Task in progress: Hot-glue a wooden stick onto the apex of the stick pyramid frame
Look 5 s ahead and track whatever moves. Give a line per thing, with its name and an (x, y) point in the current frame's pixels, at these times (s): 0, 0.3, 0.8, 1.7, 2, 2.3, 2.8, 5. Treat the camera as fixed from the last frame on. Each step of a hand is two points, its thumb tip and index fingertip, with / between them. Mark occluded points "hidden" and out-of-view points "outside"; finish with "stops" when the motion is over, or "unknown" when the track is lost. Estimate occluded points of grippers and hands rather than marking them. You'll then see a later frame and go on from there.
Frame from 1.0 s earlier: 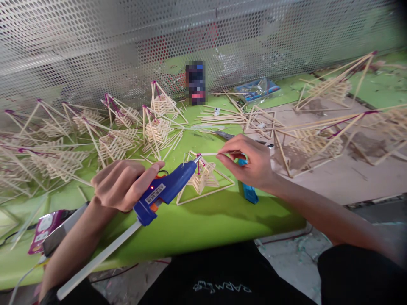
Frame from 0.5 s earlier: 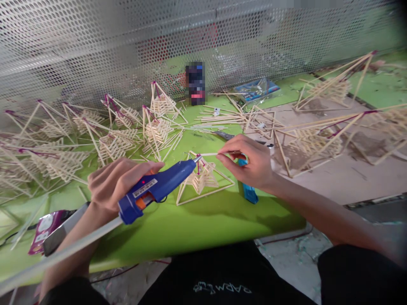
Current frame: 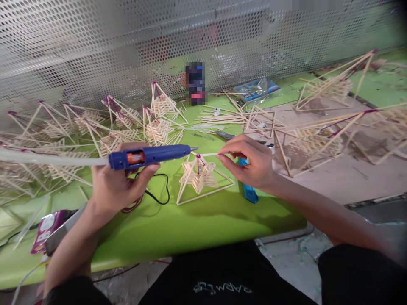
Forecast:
blue hot glue gun: (148, 157) (154, 143) (139, 148) (150, 153) (150, 154) (150, 154) (149, 156) hidden
left hand: (150, 160)/(149, 151) (159, 152)/(157, 153) (143, 156)/(146, 153) (150, 159)/(153, 153) (150, 160)/(153, 155) stops

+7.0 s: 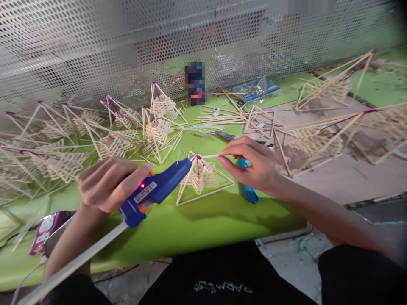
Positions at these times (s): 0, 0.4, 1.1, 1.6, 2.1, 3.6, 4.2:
blue hot glue gun: (155, 189) (159, 185) (154, 179) (155, 178) hidden (161, 185) (170, 192)
left hand: (144, 180)/(155, 171) (152, 180)/(160, 164) (146, 176)/(156, 160) (150, 174)/(158, 160) unknown

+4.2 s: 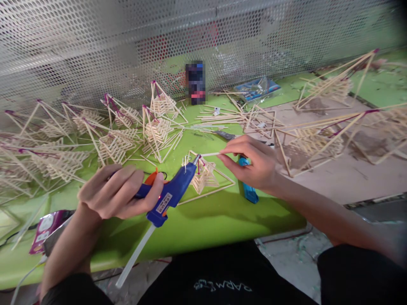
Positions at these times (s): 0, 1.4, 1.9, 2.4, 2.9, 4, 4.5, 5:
left hand: (148, 172)/(161, 178) (152, 172)/(157, 176) (144, 170)/(162, 183) (153, 169)/(162, 179) (148, 169)/(155, 179) (156, 166)/(160, 170) (155, 168)/(156, 169) (159, 164)/(167, 179)

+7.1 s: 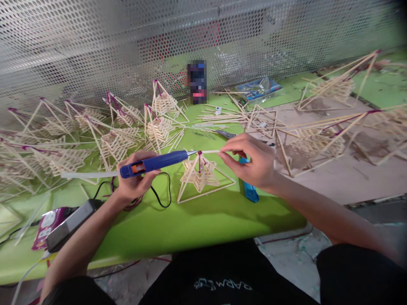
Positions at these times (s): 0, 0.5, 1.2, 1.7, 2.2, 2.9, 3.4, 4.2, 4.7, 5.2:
blue hot glue gun: hidden (161, 173) (155, 168) (159, 173) (157, 169) (155, 165) stops
right hand: (220, 153)/(220, 153) (221, 152)/(221, 155) (220, 154)/(220, 156) (220, 153)/(221, 155) (220, 153)/(221, 154) (218, 152)/(217, 152) (215, 154)/(214, 154) (213, 154)/(213, 155) (211, 157)/(210, 156) (210, 159)/(209, 159)

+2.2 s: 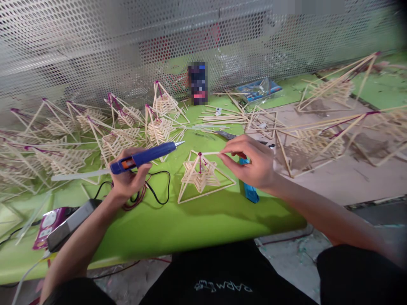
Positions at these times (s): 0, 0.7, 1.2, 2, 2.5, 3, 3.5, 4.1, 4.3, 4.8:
thin wooden stick: (214, 153) (213, 151) (213, 152) (212, 153) (213, 155) (212, 156) (212, 160) (212, 160) (213, 161) (216, 165)
right hand: (221, 154)/(221, 155) (219, 153)/(217, 153) (215, 154)/(214, 154) (214, 154)/(213, 155) (211, 157)/(210, 157) (211, 159)/(209, 159) (212, 161)/(208, 160) (212, 160)/(208, 160) (213, 160)/(208, 159) (216, 164)/(211, 163)

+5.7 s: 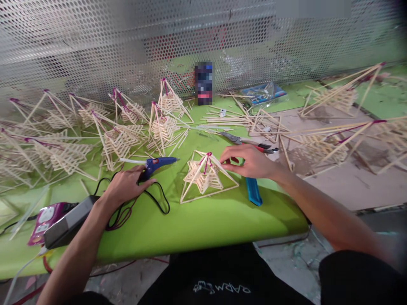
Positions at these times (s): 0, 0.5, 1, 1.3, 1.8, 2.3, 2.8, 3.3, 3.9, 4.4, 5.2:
stick pyramid frame with hanging star: (205, 176) (205, 176) (205, 176) (205, 176) (205, 176) (206, 177) (206, 175) (205, 169) (202, 156) stops
thin wooden stick: (222, 168) (222, 168) (223, 168) (223, 169) (223, 169) (223, 169) (223, 169) (221, 163) (217, 150) stops
left hand: (152, 178)/(147, 169) (153, 177)/(147, 169) (153, 178)/(147, 168) (154, 180)/(146, 169) (144, 175)/(136, 172) (147, 180)/(142, 182) (177, 205)/(172, 198) (180, 192)/(177, 192) (177, 178)/(175, 180) (198, 183)/(201, 181) (211, 197)/(209, 199)
right hand: (220, 167)/(220, 167) (221, 168)/(220, 169) (225, 171)/(224, 169) (230, 174)/(225, 174) (227, 162)/(228, 164) (226, 180)/(234, 181) (225, 180)/(234, 181) (223, 173)/(233, 174) (219, 160)/(224, 164) stops

